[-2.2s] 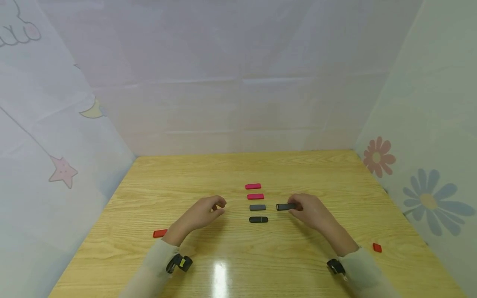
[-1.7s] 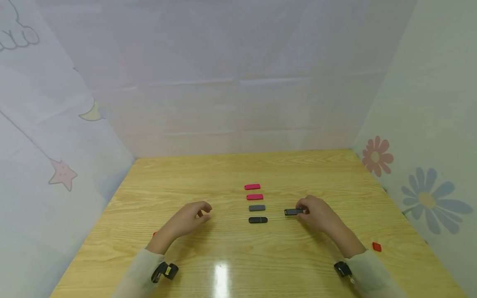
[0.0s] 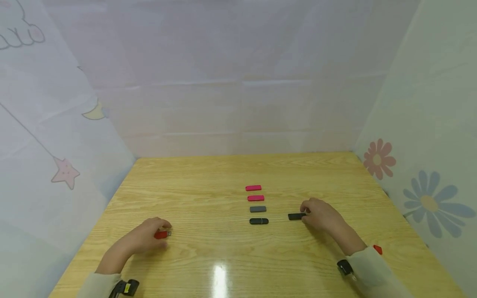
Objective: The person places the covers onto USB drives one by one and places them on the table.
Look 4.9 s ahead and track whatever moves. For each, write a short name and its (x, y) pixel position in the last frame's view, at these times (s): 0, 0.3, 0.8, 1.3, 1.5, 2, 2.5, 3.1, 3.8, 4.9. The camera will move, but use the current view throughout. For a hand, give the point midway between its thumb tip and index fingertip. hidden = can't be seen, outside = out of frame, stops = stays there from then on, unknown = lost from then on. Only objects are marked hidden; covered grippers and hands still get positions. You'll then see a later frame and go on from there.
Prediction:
red USB drive: (162, 234) (162, 235) (162, 234) (162, 234) (163, 234) (162, 231) (164, 230) (164, 228) (166, 227) (185, 219)
red USB cap: (378, 249) (378, 249) hidden hidden hidden hidden hidden hidden hidden (327, 221)
left hand: (175, 237) (171, 237) (169, 239) (168, 239) (168, 239) (167, 237) (168, 236) (169, 234) (170, 232) (192, 222)
right hand: (307, 217) (313, 218) (329, 221) (341, 228) (348, 232) (360, 238) (360, 240) (368, 245) (373, 242) (329, 224)

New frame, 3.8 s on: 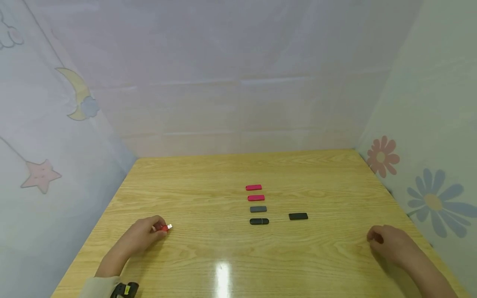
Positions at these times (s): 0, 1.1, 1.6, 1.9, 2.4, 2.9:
red USB drive: (165, 228) (184, 220) (199, 218) (208, 217) (221, 215) (236, 215)
red USB cap: hidden (328, 221) (307, 219) (298, 217) (282, 215) (270, 215)
left hand: (170, 232) (192, 223) (206, 221) (216, 220) (229, 218) (244, 218)
right hand: (375, 242) (330, 224) (310, 220) (301, 220) (285, 217) (273, 217)

